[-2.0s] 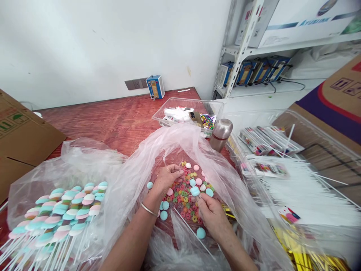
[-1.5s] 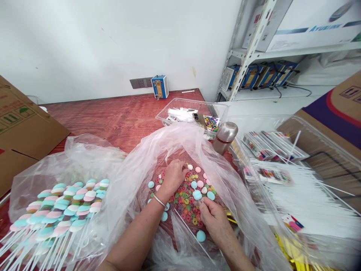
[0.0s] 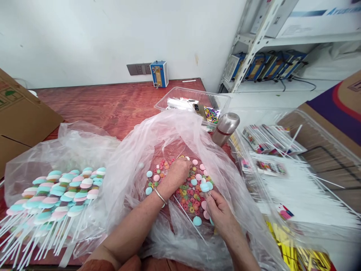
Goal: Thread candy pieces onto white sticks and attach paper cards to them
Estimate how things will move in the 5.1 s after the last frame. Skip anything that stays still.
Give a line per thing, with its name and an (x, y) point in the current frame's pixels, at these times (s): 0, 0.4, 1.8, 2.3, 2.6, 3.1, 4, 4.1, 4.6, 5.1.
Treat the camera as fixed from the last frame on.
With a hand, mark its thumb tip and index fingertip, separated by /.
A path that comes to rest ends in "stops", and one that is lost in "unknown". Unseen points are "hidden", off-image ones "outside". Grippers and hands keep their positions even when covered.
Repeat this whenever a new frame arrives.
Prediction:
candy skewer on white stick: (205, 187) (204, 186) (203, 185) (201, 186) (202, 187) (199, 187) (199, 185) (199, 185) (196, 187) (196, 187)
yellow ring candy: hidden hidden (197, 168) (197, 174) (198, 175) (199, 176) (194, 173) hidden hidden hidden
left hand: (190, 165)/(193, 168) (190, 169)/(194, 171) (199, 169)/(198, 169) (197, 172)/(200, 173) (198, 176)/(202, 173) (198, 178)/(203, 176) (194, 173)/(192, 170) (188, 165)/(190, 165) (187, 163)/(199, 166) unknown
right hand: (203, 194)/(203, 202) (203, 191)/(200, 198) (203, 191)/(200, 199) (201, 192)/(199, 201) (201, 191)/(198, 200) (199, 189)/(197, 200) (201, 189)/(193, 193) (200, 190)/(192, 194) (196, 191)/(191, 196) (195, 190)/(194, 199)

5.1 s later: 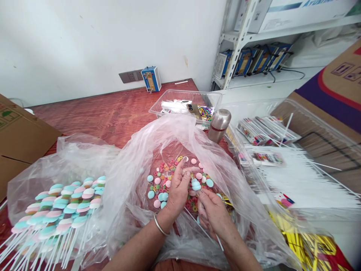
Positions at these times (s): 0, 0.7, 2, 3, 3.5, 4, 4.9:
candy skewer on white stick: (196, 185) (197, 187) (191, 186) (201, 168) (202, 169) (202, 169) (198, 190)
white round candy: (186, 159) (186, 159) (186, 159) (186, 159) (185, 165) (192, 175) (187, 169)
pink round candy: hidden hidden hidden (202, 177) (196, 176) (193, 176) (188, 170)
yellow ring candy: hidden hidden hidden hidden (200, 164) (200, 164) (195, 186)
right hand: (195, 188)/(195, 198) (194, 190)/(194, 199) (199, 203)/(194, 204) (199, 171)/(197, 168) (200, 174)/(197, 172) (197, 172)/(193, 169) (199, 195)/(193, 204)

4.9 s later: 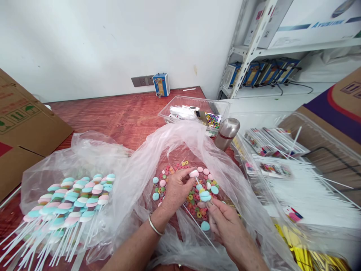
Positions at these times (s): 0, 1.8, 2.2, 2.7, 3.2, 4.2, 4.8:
candy skewer on white stick: (205, 196) (216, 189) (209, 197) (208, 196) (206, 195) (208, 192) (203, 193)
white round candy: (193, 173) (210, 177) (201, 184) (201, 185) (202, 188) (203, 183) (197, 183)
pink round candy: (195, 175) (211, 180) (202, 187) (202, 188) (203, 191) (204, 185) (198, 185)
yellow ring candy: (202, 191) (214, 184) (206, 193) (205, 192) (206, 191) (206, 189) (201, 189)
left hand: (195, 178)/(197, 168) (201, 177)/(200, 175) (202, 175)/(203, 172) (197, 181)/(200, 175) (198, 188)/(204, 182) (196, 177)/(202, 174) (198, 171)/(201, 176)
right hand: (205, 200)/(199, 209) (216, 197)/(213, 207) (212, 204)/(205, 210) (208, 199)/(206, 210) (205, 200)/(203, 210) (210, 198)/(203, 203) (207, 201)/(205, 210)

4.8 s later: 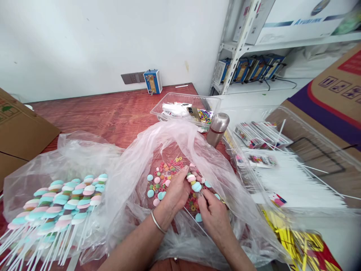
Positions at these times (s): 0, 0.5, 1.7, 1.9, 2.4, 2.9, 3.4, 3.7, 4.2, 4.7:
candy skewer on white stick: (196, 186) (189, 191) (182, 174) (185, 174) (191, 173) (185, 196) (184, 197) (184, 195) (178, 195) (176, 195)
white round candy: (191, 178) hidden (178, 167) (182, 165) (188, 164) (179, 188) (178, 189) (178, 187) (173, 187) (174, 186)
pink round candy: (192, 179) (188, 185) (179, 169) (183, 167) (189, 166) (180, 190) (179, 191) (180, 189) (175, 189) (175, 188)
blue round candy: (150, 178) (150, 178) (152, 177) (160, 174) (175, 181) (166, 173) (169, 174) (172, 174) (167, 176) (168, 176)
pink round candy: hidden (167, 183) (173, 184) (174, 184) (176, 183) (166, 174) (170, 176) (172, 176) (166, 178) (167, 179)
yellow ring candy: (194, 183) hidden (181, 171) (184, 171) (190, 170) (183, 194) (182, 194) (182, 192) (177, 192) hidden
left hand: (190, 165)/(194, 170) (185, 176)/(191, 183) (153, 178)/(158, 174) (159, 173)/(161, 169) (180, 188)/(183, 178) (174, 176)/(171, 172) (175, 179)/(175, 172) (175, 181)/(177, 171) (163, 167)/(169, 170) (162, 171)/(172, 179)
right hand: (200, 193)/(198, 203) (191, 196)/(186, 198) (174, 182)/(176, 182) (176, 183)/(175, 180) (180, 182)/(179, 177) (185, 203)/(184, 215) (184, 203)/(181, 212) (182, 201)/(179, 209) (180, 201)/(177, 210) (181, 207)/(180, 208)

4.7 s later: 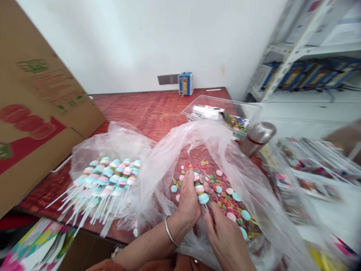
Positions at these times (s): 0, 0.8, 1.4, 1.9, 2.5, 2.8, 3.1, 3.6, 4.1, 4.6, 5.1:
candy skewer on white stick: (202, 196) (84, 159) hidden hidden hidden hidden hidden hidden hidden hidden hidden
white stick: hidden (196, 224) (211, 216) (265, 189) (247, 203) (243, 198) (241, 205) (263, 211) (262, 217) (263, 221) (250, 213)
blue round candy: hidden hidden (235, 196) (235, 196) (216, 207) (210, 195) (206, 191) (241, 207) (229, 206) (228, 207) (219, 195)
white round candy: hidden hidden hidden hidden hidden hidden hidden (228, 190) (224, 203) (225, 202) (219, 194)
left hand: (193, 169)/(200, 180) (101, 158)/(98, 152) (143, 179)/(146, 171) (218, 215)/(220, 214) (221, 210)/(221, 204) (212, 192)/(213, 192) (208, 191)/(210, 187) (233, 191)/(233, 193) (226, 201)/(225, 197) (229, 203)/(227, 194) (230, 205)/(226, 194)
right hand: (205, 210)/(202, 211) (202, 208)/(194, 204) (214, 214)/(213, 220) (268, 191)/(258, 187) (240, 202)/(236, 198) (231, 197)/(225, 194) (233, 204)/(226, 196) (246, 205)/(239, 202) (237, 205)/(230, 204) (237, 207)/(230, 205) (234, 205)/(229, 202)

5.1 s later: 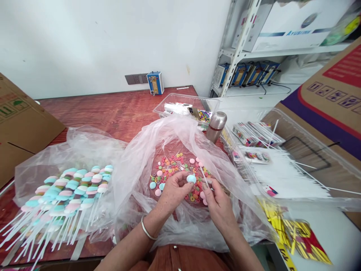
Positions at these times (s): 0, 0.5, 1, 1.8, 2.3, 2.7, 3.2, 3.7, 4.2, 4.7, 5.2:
white stick: (206, 183) (196, 193) (197, 198) (190, 200) (200, 191) (204, 192) (200, 193) (196, 193) (192, 194) stops
blue round candy: (191, 179) (188, 175) (190, 180) (187, 190) (197, 186) (202, 186) (198, 188) (194, 188) (190, 189) stops
white round candy: (190, 178) (186, 174) (190, 179) (187, 189) (196, 184) (201, 184) (198, 185) (193, 186) (189, 187) stops
left hand: (198, 184)/(196, 177) (190, 180)/(187, 172) (193, 184)/(194, 177) (186, 195)/(191, 185) (175, 172)/(179, 172) (159, 173)/(164, 172) (177, 176)/(180, 175) (177, 176)/(180, 176) (178, 174)/(182, 168) (186, 177)/(185, 177) (187, 179)/(189, 177)
right hand: (202, 183)/(199, 183) (194, 195)/(193, 208) (194, 194)/(195, 207) (190, 196)/(187, 202) (200, 192)/(201, 202) (203, 192)/(204, 201) (200, 195)/(201, 204) (197, 196)/(197, 205) (194, 197)/(193, 204) stops

